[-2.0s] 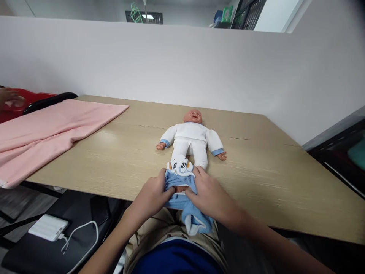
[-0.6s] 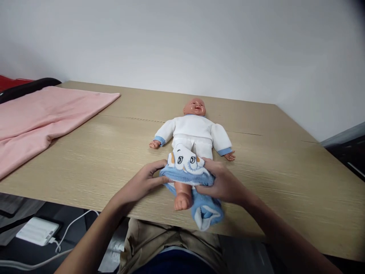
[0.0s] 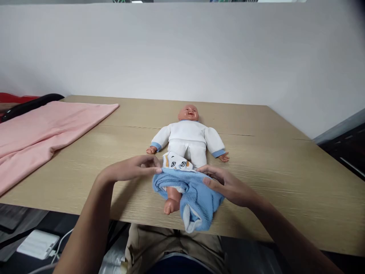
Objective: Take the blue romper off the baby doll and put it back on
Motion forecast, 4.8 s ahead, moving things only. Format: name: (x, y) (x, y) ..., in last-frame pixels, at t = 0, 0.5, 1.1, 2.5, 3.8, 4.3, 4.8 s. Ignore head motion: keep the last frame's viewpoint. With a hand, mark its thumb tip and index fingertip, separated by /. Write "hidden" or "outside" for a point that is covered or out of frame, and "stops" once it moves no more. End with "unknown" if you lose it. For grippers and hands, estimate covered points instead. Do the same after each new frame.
blue baby romper: (189, 187) (196, 195) (195, 192) (193, 197) (200, 202) (196, 198) (193, 187)
left hand: (164, 169)/(160, 171) (196, 193)/(195, 182) (195, 193)/(193, 183) (200, 199)/(201, 196) (195, 199)/(198, 182) (200, 197)/(203, 175) (198, 189)/(198, 176)
right hand: (200, 177)/(194, 176) (207, 192)/(207, 181) (208, 206)/(200, 194) (208, 199)/(207, 200) (214, 207)/(212, 202) (206, 208)/(215, 193) (216, 195)/(218, 177)

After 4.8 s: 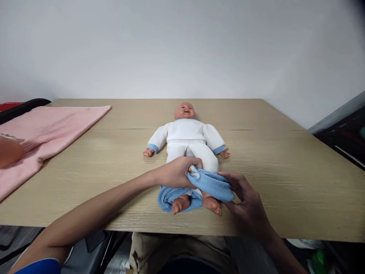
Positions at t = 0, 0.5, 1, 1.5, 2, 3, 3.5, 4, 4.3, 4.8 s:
blue baby romper: (195, 188) (194, 185) (200, 178) (197, 175) (196, 169) (193, 163) (193, 156) (193, 151) (194, 157) (195, 156)
left hand: (200, 190)/(200, 176) (206, 190)/(198, 179) (197, 190)/(186, 171) (185, 171)/(179, 168) (178, 158)/(177, 157) (181, 143)/(177, 147) (179, 133)/(180, 135) (177, 129)/(178, 132) (173, 145)/(174, 146) (173, 148)/(172, 143)
right hand: (219, 194)/(219, 176) (217, 192)/(216, 180) (222, 161)/(218, 161) (210, 154)/(210, 159) (207, 151)/(207, 151) (199, 140)/(201, 144) (202, 131)/(203, 132) (203, 128)/(204, 132) (210, 144)/(212, 150) (214, 140)/(205, 143)

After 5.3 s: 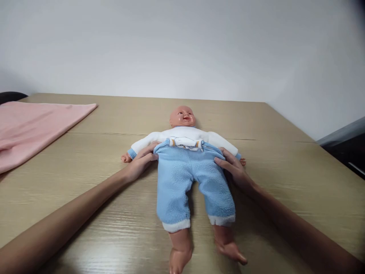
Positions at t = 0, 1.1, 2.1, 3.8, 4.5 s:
blue baby romper: (193, 175) (189, 171) (188, 168) (181, 166) (183, 167)
baby doll: (188, 158) (188, 156) (185, 155) (180, 153) (181, 154)
left hand: (160, 156)/(164, 154) (166, 144)/(167, 145) (155, 138)/(157, 143) (145, 132)/(145, 133) (152, 131)/(149, 132)
right hand: (213, 156)/(210, 156) (210, 144)/(203, 144) (214, 143)/(216, 140) (153, 135)/(154, 133) (161, 129)/(161, 128)

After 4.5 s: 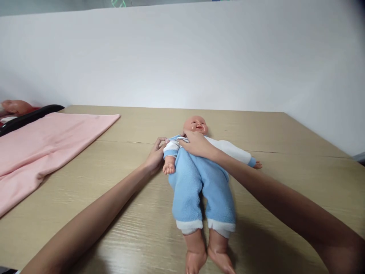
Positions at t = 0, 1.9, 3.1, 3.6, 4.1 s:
blue baby romper: (201, 179) (206, 184) (205, 181) (205, 186) (207, 184)
left hand: (172, 142)/(168, 142) (186, 134)/(186, 139) (191, 142)/(195, 138) (231, 157)/(226, 153) (240, 155)/(238, 151)
right hand: (180, 140)/(179, 139) (187, 140)/(190, 141) (236, 158)/(233, 158) (245, 165)/(244, 151) (250, 156)/(257, 142)

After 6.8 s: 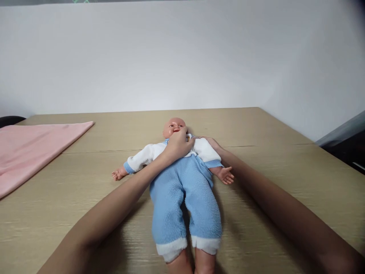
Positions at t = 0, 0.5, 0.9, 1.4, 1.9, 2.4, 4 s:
blue baby romper: (184, 190) (184, 189) (185, 191) (186, 188) (186, 188) (186, 188) (170, 193)
baby doll: hidden (181, 170) (181, 171) (182, 169) (182, 169) (182, 169) (167, 169)
left hand: (194, 138)/(190, 138) (187, 139)/(190, 137) (194, 140)/(190, 140) (183, 139)/(182, 135) (159, 164)/(158, 168) (158, 159)/(156, 165) (151, 118)/(159, 117)

